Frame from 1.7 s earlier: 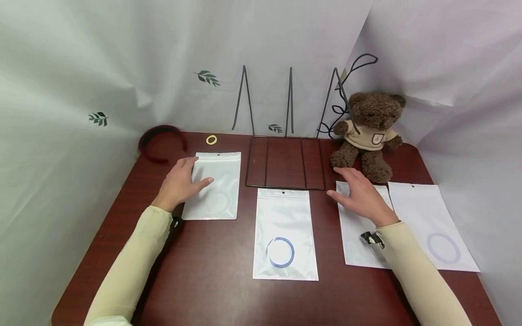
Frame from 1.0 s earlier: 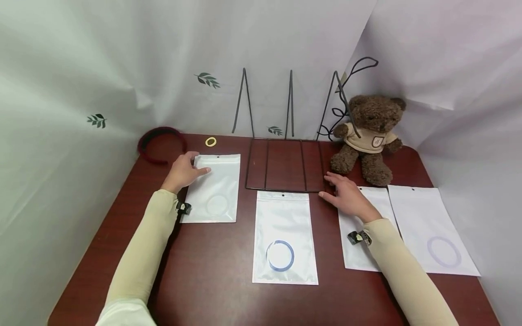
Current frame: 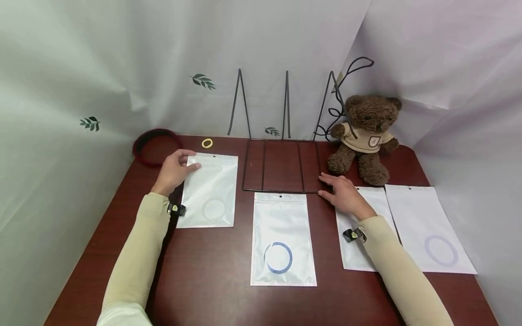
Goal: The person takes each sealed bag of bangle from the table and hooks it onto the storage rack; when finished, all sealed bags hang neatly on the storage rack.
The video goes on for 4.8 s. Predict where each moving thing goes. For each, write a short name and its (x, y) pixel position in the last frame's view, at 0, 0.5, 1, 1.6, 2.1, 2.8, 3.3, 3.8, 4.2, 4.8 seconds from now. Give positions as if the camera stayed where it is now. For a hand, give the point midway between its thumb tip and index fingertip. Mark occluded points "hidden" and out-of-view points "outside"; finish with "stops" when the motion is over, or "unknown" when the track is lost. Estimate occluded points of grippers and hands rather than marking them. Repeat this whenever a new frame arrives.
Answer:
sealed bag with white bangle: (209, 190) (208, 187) (213, 187) (226, 171) (230, 164) (234, 140) (237, 126) stops
left hand: (191, 160) (183, 152) (180, 155) (189, 148) (193, 135) (203, 109) (206, 94) (204, 95) (192, 113) (239, 182)

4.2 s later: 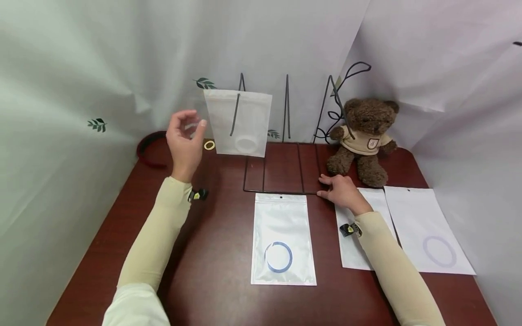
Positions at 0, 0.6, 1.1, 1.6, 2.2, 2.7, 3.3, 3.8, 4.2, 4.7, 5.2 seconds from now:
sealed bag with blue bangle: (282, 237) (282, 237) (282, 237) (283, 237) (279, 227) (282, 213) (286, 183) (287, 170) (288, 165) (288, 151) (288, 139)
left hand: (196, 115) (240, 182) (253, 201) (258, 204) (260, 193) (258, 182) (259, 166) (257, 147) (259, 140) (261, 128) (263, 114)

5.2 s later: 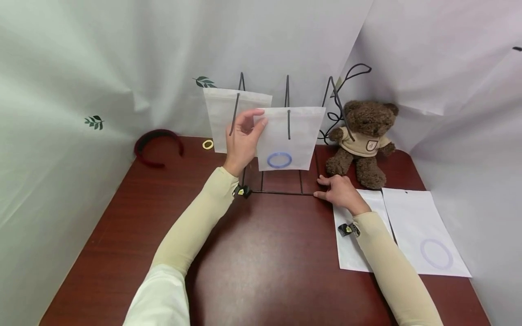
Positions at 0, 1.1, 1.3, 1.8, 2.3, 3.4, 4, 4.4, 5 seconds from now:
sealed bag with blue bangle: (287, 139) (286, 125) stops
left hand: (263, 115) (262, 99) (259, 101) (246, 117) (240, 145) (241, 181) stops
right hand: (314, 187) (314, 186) (315, 186) (314, 186) (316, 186) (316, 186) (323, 188) (345, 194) (360, 207)

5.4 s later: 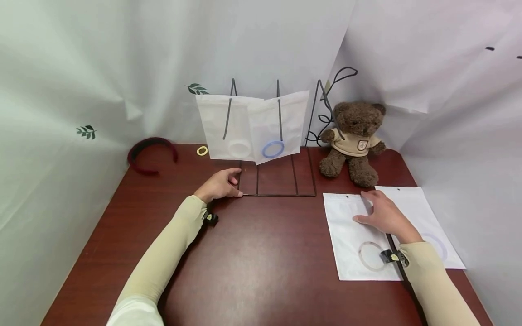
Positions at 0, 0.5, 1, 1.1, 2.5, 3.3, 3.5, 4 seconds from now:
sealed bag with mottled brownish bangle: (358, 235) (358, 235) (356, 229) (353, 227) (357, 179) (353, 166) (354, 158) (342, 160)
right hand: (357, 207) (355, 210) (356, 199) (358, 197) (367, 169) (363, 149) (360, 144) (357, 137)

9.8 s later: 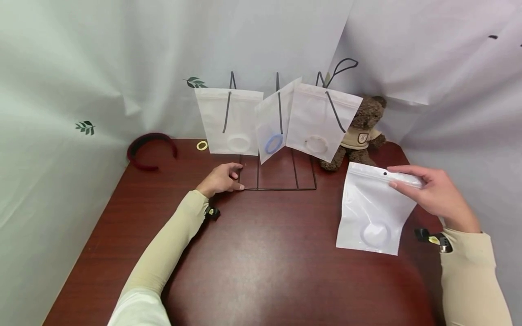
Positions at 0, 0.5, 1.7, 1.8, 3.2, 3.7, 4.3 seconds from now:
sealed bag with lavender bangle: (375, 209) (345, 186) (288, 171) (285, 169) (273, 134) (275, 124) (275, 125)
right hand: (391, 179) (365, 168) (296, 148) (293, 146) (279, 106) (280, 95) (287, 101)

